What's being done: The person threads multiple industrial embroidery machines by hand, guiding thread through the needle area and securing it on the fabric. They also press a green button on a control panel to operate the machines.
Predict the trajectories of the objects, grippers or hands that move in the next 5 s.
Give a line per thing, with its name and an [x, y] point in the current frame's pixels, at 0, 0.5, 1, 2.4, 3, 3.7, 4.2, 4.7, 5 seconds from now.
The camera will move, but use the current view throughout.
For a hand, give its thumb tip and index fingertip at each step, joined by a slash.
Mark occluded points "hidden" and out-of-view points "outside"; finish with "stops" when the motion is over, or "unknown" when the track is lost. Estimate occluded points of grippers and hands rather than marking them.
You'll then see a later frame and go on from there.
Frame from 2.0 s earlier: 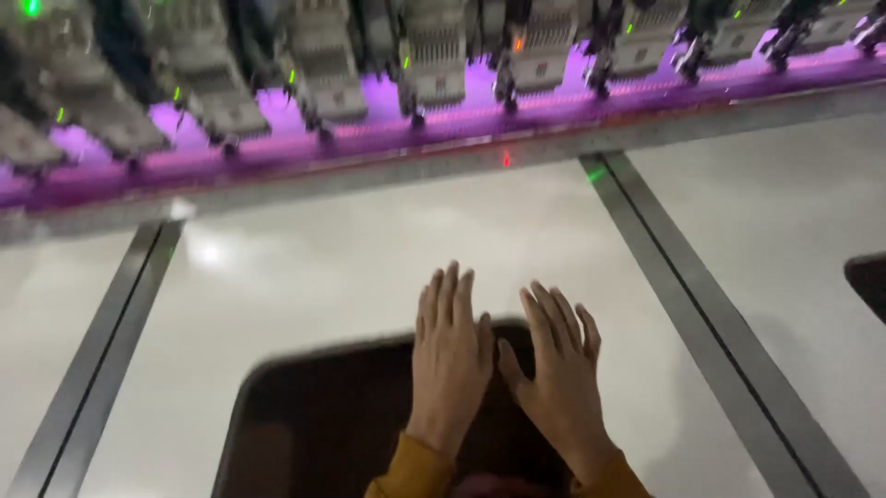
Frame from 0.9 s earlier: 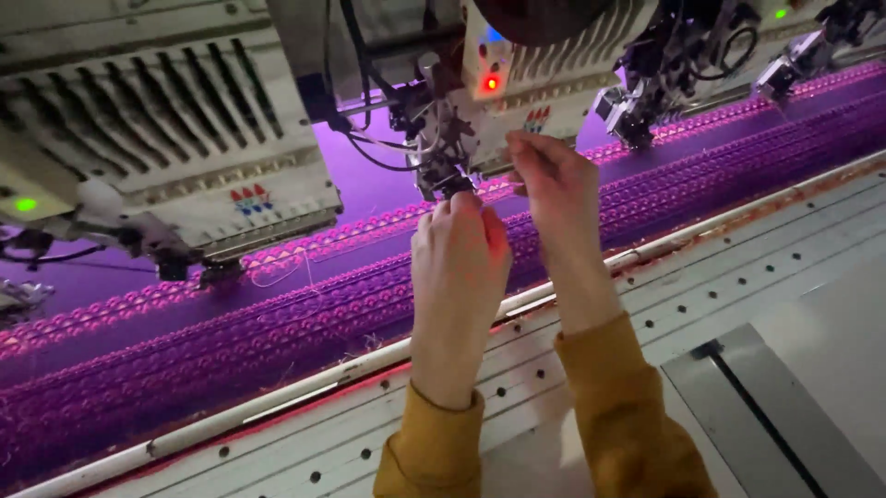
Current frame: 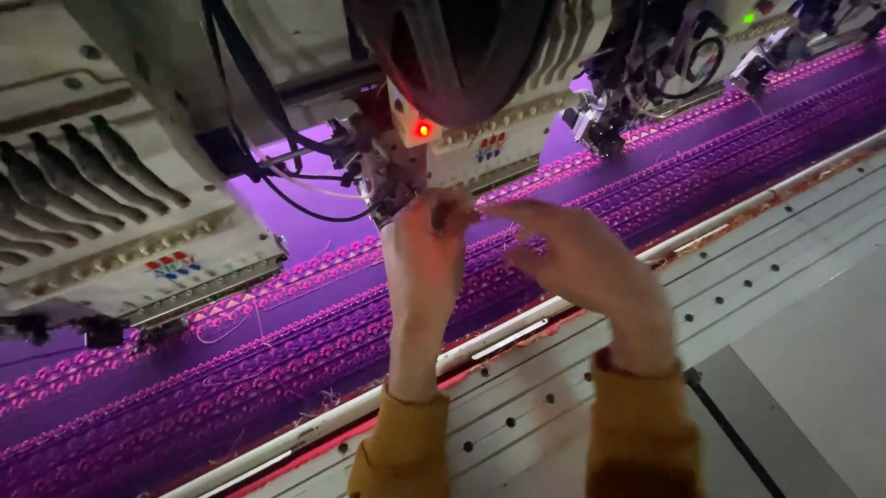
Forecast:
thin pink embroidery thread: [478, 210] [469, 217] [460, 186] [457, 173] [456, 181] [442, 227] [443, 213] stops
left hand: [465, 205]/[474, 209] [469, 223]/[476, 221] [435, 218]/[441, 240] [440, 207]/[446, 215] [441, 209]/[443, 217] [433, 231]/[428, 241] [426, 225]/[427, 228] stops
right hand: [505, 256]/[483, 212] [484, 225]/[470, 220] [464, 196]/[461, 187] [463, 185]/[466, 185] [452, 196]/[458, 195] [443, 237]/[442, 230] [448, 224]/[446, 223] stops

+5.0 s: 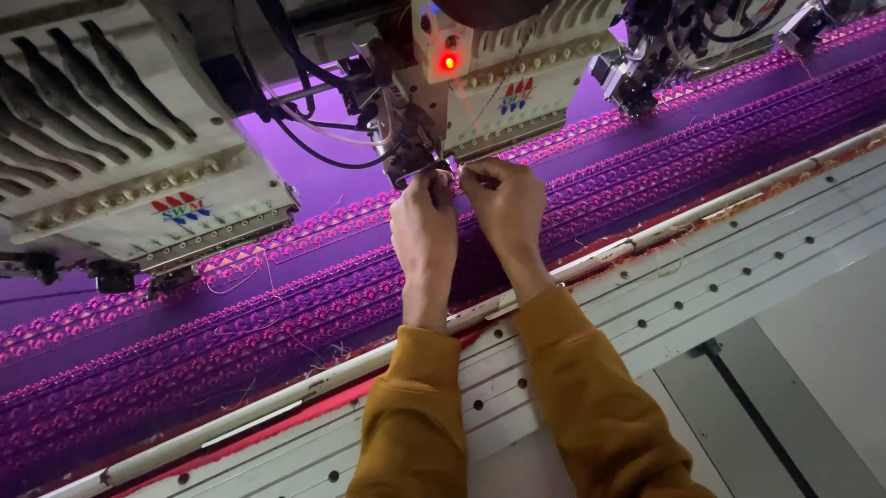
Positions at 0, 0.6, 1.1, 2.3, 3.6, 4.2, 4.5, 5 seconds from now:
left hand: [440, 179]/[444, 179] [444, 183]/[447, 175] [449, 192]/[453, 168] [455, 193]/[449, 188] [445, 179]/[443, 176] [449, 180]/[444, 176] [448, 182]/[444, 179] [440, 182]/[445, 178]

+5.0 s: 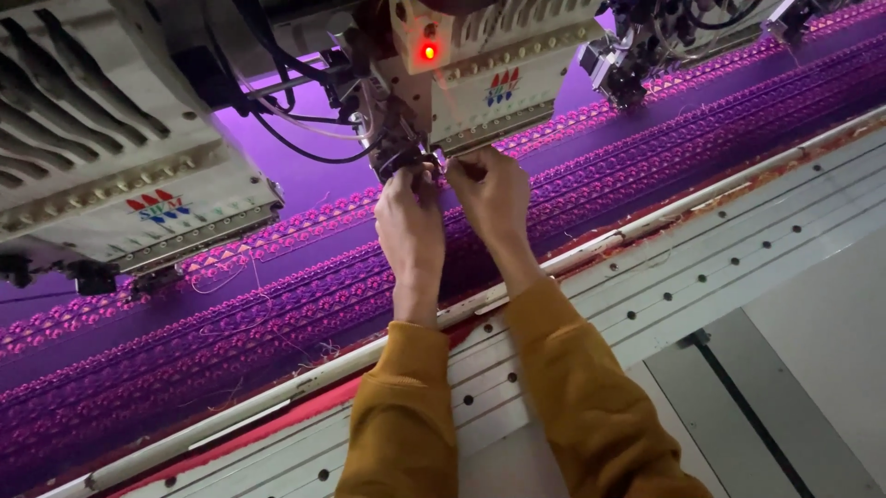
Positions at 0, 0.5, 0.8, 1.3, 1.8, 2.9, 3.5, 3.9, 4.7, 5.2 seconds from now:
thin pink embroidery thread: [444, 160] [442, 162] [443, 163] [441, 164] [441, 164] [441, 165] [440, 165] [439, 167] [442, 166] [461, 181]
left hand: [423, 177]/[429, 172] [421, 178]/[428, 173] [424, 177]/[430, 172] [425, 180]/[430, 172] [425, 180]/[431, 172] [425, 178]/[430, 173] [424, 178]/[429, 173] [423, 178]/[428, 174] [437, 192]/[434, 165] [448, 180]/[456, 173]
right hand: [449, 168]/[449, 167] [446, 173]/[443, 168] [445, 172]/[444, 167] [443, 174]/[441, 171] [446, 173]/[442, 169] [445, 173]/[440, 172] [445, 174]/[439, 170] [440, 174]/[437, 172] [445, 174]/[443, 168] [449, 235]/[454, 222]

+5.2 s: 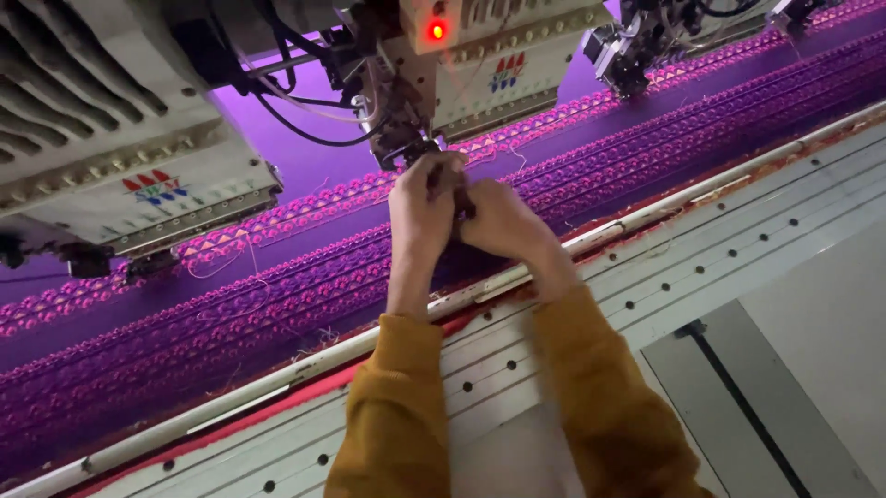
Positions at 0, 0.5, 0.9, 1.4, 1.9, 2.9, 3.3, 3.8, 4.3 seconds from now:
thin pink embroidery thread: [468, 166] [454, 152] [462, 150] [484, 162] [497, 172] [497, 182] [500, 171] [497, 174] [514, 182]
left hand: [456, 164]/[463, 157] [436, 168]/[447, 160] [442, 168]/[451, 160] [464, 173]/[477, 171] [475, 178]/[481, 176] [480, 178]/[487, 175] [488, 200]/[514, 192] [456, 181]/[475, 165] [500, 214]/[526, 202]
right hand: [455, 220]/[459, 208] [471, 148]/[487, 141] [473, 149]/[496, 143] [494, 169]/[492, 169] [487, 254]/[472, 252] [512, 255]/[505, 256] [506, 151]/[491, 157] [512, 239]/[518, 250] [506, 133]/[508, 148]

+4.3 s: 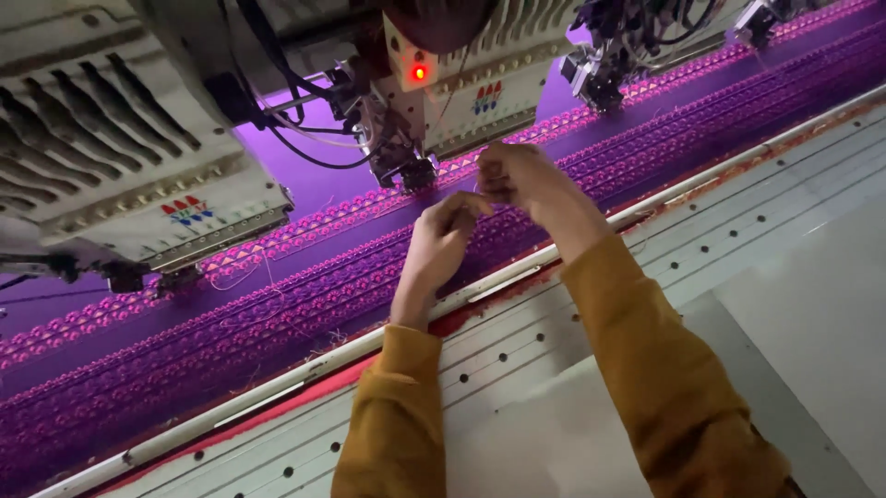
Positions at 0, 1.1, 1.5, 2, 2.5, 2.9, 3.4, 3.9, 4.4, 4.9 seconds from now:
thin pink embroidery thread: [483, 192] [485, 179] [481, 192] [461, 181] [464, 211] [474, 190] [471, 191] [482, 185] [487, 192] [463, 191]
left hand: [471, 218]/[492, 208] [489, 234]/[508, 226] [493, 248]/[514, 241] [465, 241]/[489, 233] [472, 285]/[490, 273] [380, 283]/[395, 288] [452, 261]/[458, 262] [464, 300]/[475, 307] [460, 204]/[469, 216] [436, 239]/[443, 239]
right hand: [476, 153]/[479, 165] [491, 154]/[490, 161] [472, 171]/[486, 177] [443, 141]/[447, 146] [454, 189]/[445, 176] [461, 226]/[454, 226] [445, 193]/[444, 186] [453, 218]/[445, 202] [483, 260]/[469, 249] [432, 259]/[424, 228]

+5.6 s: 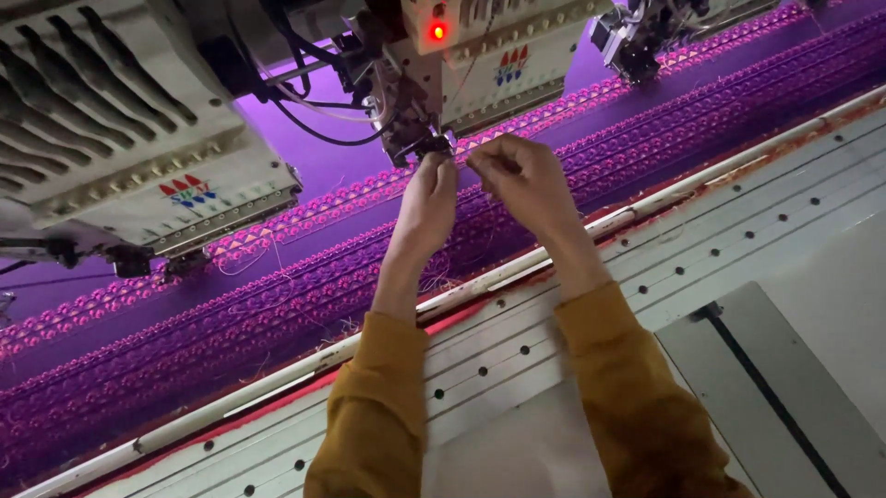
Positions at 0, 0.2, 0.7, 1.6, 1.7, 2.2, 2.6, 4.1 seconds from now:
thin pink embroidery thread: [461, 160] [459, 166] [463, 164] [450, 169] [450, 172] [458, 180] [449, 170] [458, 166]
left hand: [449, 166]/[460, 176] [450, 160]/[457, 173] [440, 151]/[458, 190] [424, 157]/[422, 167] [423, 164]/[425, 166] [463, 193]/[472, 192] [441, 171]/[443, 177] [433, 160]/[440, 177]
right hand: [476, 163]/[469, 164] [470, 170]/[462, 175] [480, 169]/[473, 169] [464, 175]/[464, 172] [463, 180]/[459, 187] [436, 236]/[418, 153] [468, 186]/[450, 177] [477, 176]/[466, 176]

